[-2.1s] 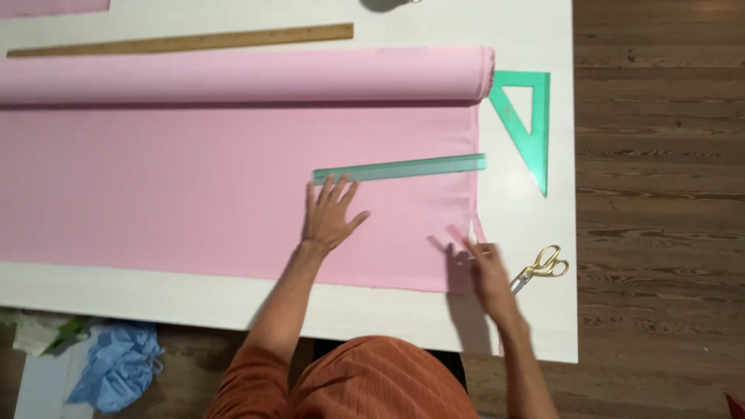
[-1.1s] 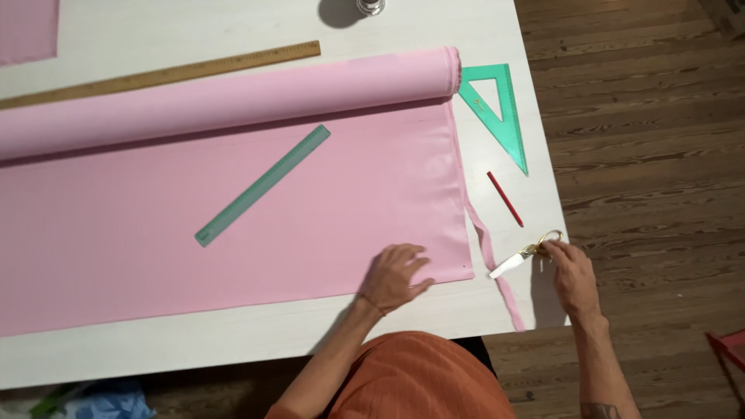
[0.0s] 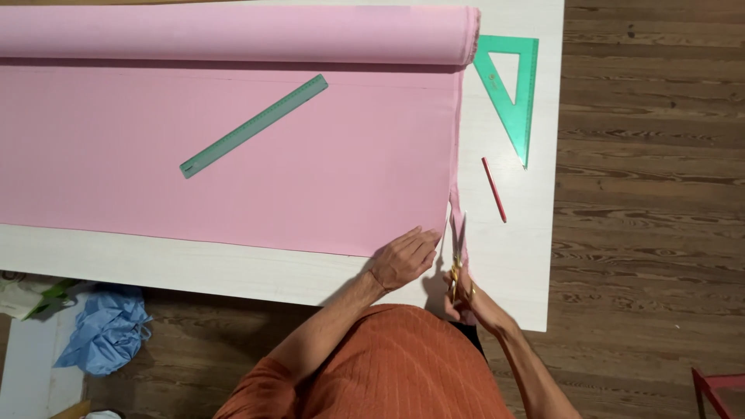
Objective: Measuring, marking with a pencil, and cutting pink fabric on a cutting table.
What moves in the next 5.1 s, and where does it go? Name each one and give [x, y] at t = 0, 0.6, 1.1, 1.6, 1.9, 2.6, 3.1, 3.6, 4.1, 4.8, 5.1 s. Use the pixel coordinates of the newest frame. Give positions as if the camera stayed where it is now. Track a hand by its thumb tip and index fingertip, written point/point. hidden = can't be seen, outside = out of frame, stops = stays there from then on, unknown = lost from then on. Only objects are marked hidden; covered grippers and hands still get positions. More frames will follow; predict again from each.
gold-handled scissors: [456, 263] [424, 194] [422, 185] [423, 184] [418, 181] [425, 179] [408, 170] [409, 134] [402, 112] stops
left hand: [433, 252]/[437, 237] [433, 252]/[433, 241] [434, 252]/[432, 242] [432, 253]/[432, 243] [434, 252]/[431, 246] [436, 257]/[435, 246] [454, 275]/[457, 229] [450, 283]/[462, 235] [450, 282]/[451, 245] [450, 282]/[442, 243] [451, 283]/[445, 242]
right hand: [467, 268]/[452, 293] [452, 234]/[441, 260] [446, 231]/[434, 241] [452, 227]/[442, 253] [448, 224]/[436, 244] [452, 224]/[446, 243] [461, 219]/[436, 240] [451, 212]/[437, 235] [453, 203]/[440, 230] [453, 191]/[446, 216] [444, 190]/[438, 208]

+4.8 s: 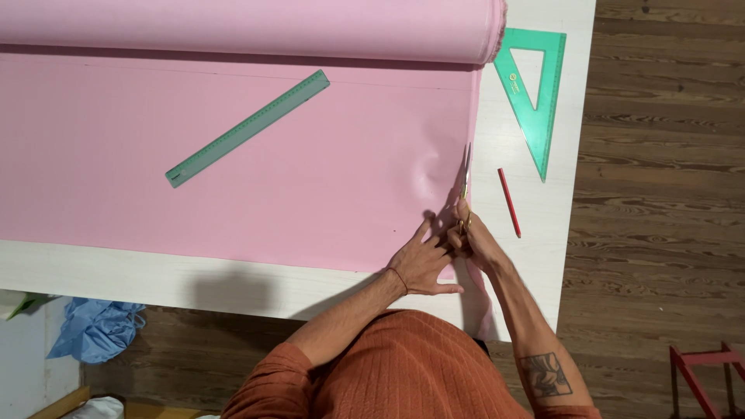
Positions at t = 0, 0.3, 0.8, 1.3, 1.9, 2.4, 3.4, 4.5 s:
gold-handled scissors: [464, 193] [464, 189] [464, 175] [465, 167] [465, 146] [465, 130] [467, 119] [479, 140]
left hand: [458, 293]/[449, 249] [459, 294]/[452, 248] [459, 295]/[455, 249] [460, 294]/[459, 245] [459, 293]/[463, 241] [461, 292]/[466, 239] [460, 290]/[467, 236] [456, 292]/[449, 273]
right hand: [466, 200]/[456, 223] [456, 199]/[448, 215] [465, 181]/[457, 208] [460, 176]/[450, 197] [453, 155]/[455, 178] [464, 134]/[459, 163] [458, 117]/[464, 149] [481, 140]/[459, 155]

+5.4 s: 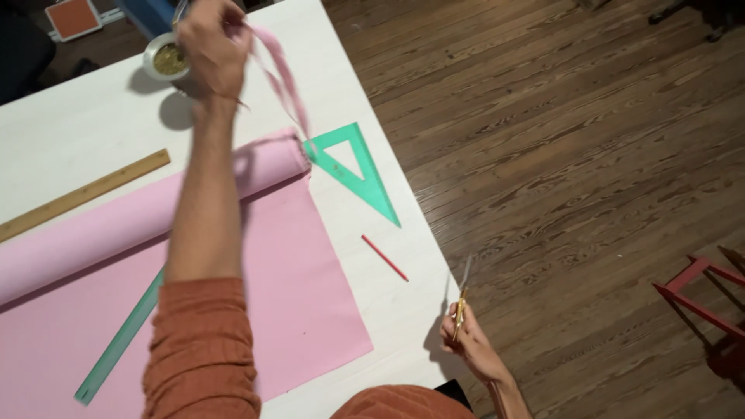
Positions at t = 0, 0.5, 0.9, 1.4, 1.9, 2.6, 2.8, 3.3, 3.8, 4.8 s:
gold-handled scissors: [461, 303] [465, 274] [441, 270] [397, 257] [454, 313] [425, 242] [406, 243] [394, 287] [444, 253] [425, 225]
roll of pink fabric: [140, 314] [140, 314] [140, 314] [140, 314] [140, 314] [140, 314] [140, 314] [140, 314] [140, 314] [138, 339]
narrow pink fabric strip: [279, 70] [287, 95] stops
left hand: [238, 19]/[242, 11] [279, 116]/[268, 106] [303, 235]/[276, 211] [385, 373]/[403, 350] [323, 258]/[299, 222] [408, 410]/[415, 399] [345, 380]/[340, 388] [187, 371]/[184, 374] outside outside
right hand: [448, 318]/[449, 316] [466, 297]/[455, 302] [434, 295]/[428, 283] [394, 282]/[390, 278] [449, 335]/[442, 328] [422, 273]/[418, 265] [400, 274]/[399, 264] [394, 316]/[402, 300] [452, 277]/[455, 260] [256, 416]/[250, 407]

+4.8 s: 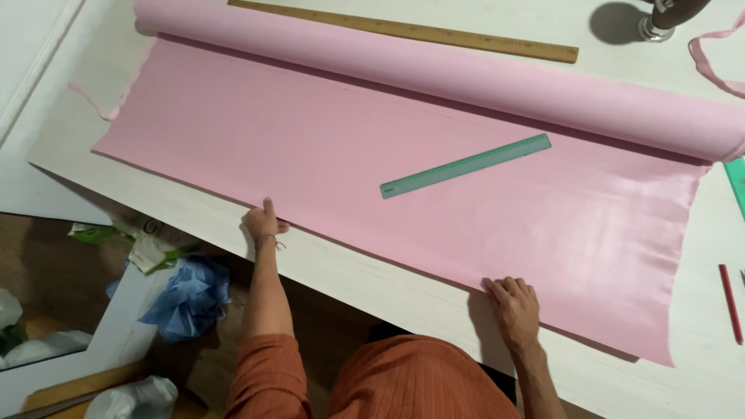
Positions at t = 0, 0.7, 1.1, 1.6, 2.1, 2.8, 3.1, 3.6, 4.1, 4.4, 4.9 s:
green straight ruler: [464, 166] [464, 166] [464, 166] [464, 166] [475, 177] [545, 217] [597, 214] [603, 211] stops
red pencil: [731, 304] [731, 304] [731, 304] [731, 304] [731, 304] [722, 291] [704, 272] [704, 248] stops
roll of pink fabric: [390, 157] [391, 162] [391, 170] [381, 163] [407, 186] stops
left hand: [266, 194]/[276, 215] [269, 196]/[275, 221] [274, 200]/[276, 225] [273, 208]/[268, 231] [450, 222]/[441, 195] [543, 261]/[524, 223] [583, 254]/[573, 216] [574, 237]/[569, 202] stops
right hand: [488, 290]/[487, 279] [490, 295]/[488, 285] [489, 302]/[487, 293] [474, 317]/[484, 298] [572, 325]/[571, 320] [731, 312]/[742, 315] [709, 285]/[707, 275] [708, 259]/[714, 247] [708, 261]/[718, 248] [710, 263]/[722, 251] [706, 264]/[715, 255]

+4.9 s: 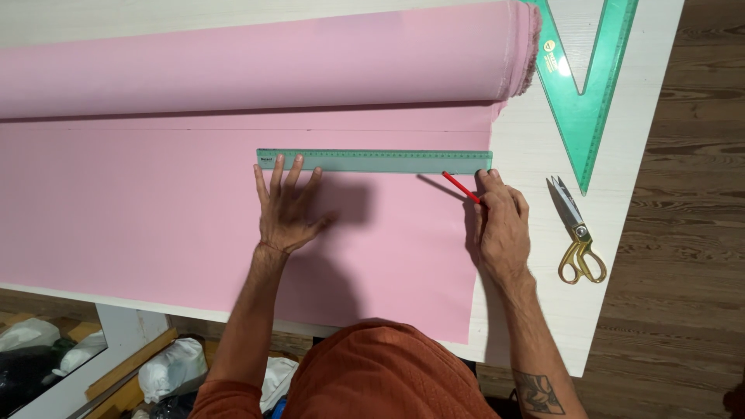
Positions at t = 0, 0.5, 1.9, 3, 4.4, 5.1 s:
green straight ruler: [374, 162] [371, 158] [407, 149] [407, 147] [398, 149] [405, 148]
red pencil: [470, 194] [472, 190] [345, 136] [349, 132] [389, 142] [326, 138]
left hand: [340, 214]/[319, 170] [337, 212]/[317, 169] [349, 214]/[339, 175] [349, 215]/[341, 175] [349, 213]/[333, 161] [353, 214]/[339, 173]
right hand: [478, 204]/[481, 193] [477, 198]/[478, 179] [290, 139]/[301, 137] [295, 139]/[306, 136] [337, 130]/[344, 133] [276, 143]/[287, 136]

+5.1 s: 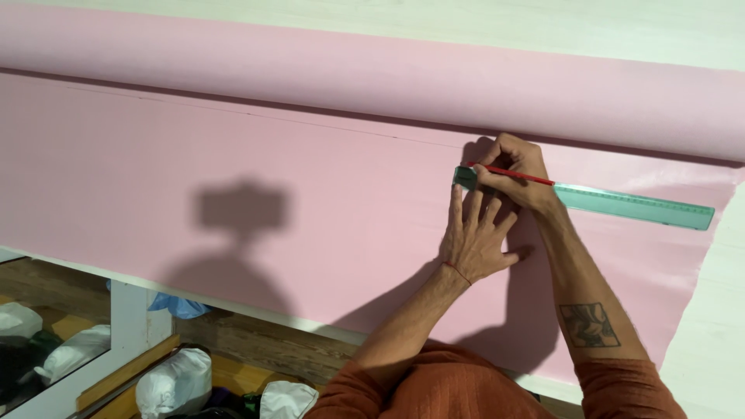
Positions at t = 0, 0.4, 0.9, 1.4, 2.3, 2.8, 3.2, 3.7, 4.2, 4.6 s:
green straight ruler: [583, 198] [582, 200] [581, 197] [582, 197] [573, 310] [548, 343] [557, 346] stops
red pencil: [511, 173] [508, 173] [506, 169] [511, 166] [654, 392] outside outside outside stops
left hand: [527, 255]/[512, 209] [526, 252]/[512, 208] [526, 252]/[512, 210] [526, 252]/[512, 211] [511, 343]/[513, 290] [493, 383]/[490, 335] [492, 369]/[497, 337] [472, 345]/[495, 331] stops
right hand: [477, 171]/[491, 166] [472, 169]/[485, 166] [470, 169]/[483, 166] [469, 169]/[483, 166] [662, 366]/[663, 353] [660, 399]/[662, 385] [673, 404]/[673, 390] [686, 411]/[687, 393] stops

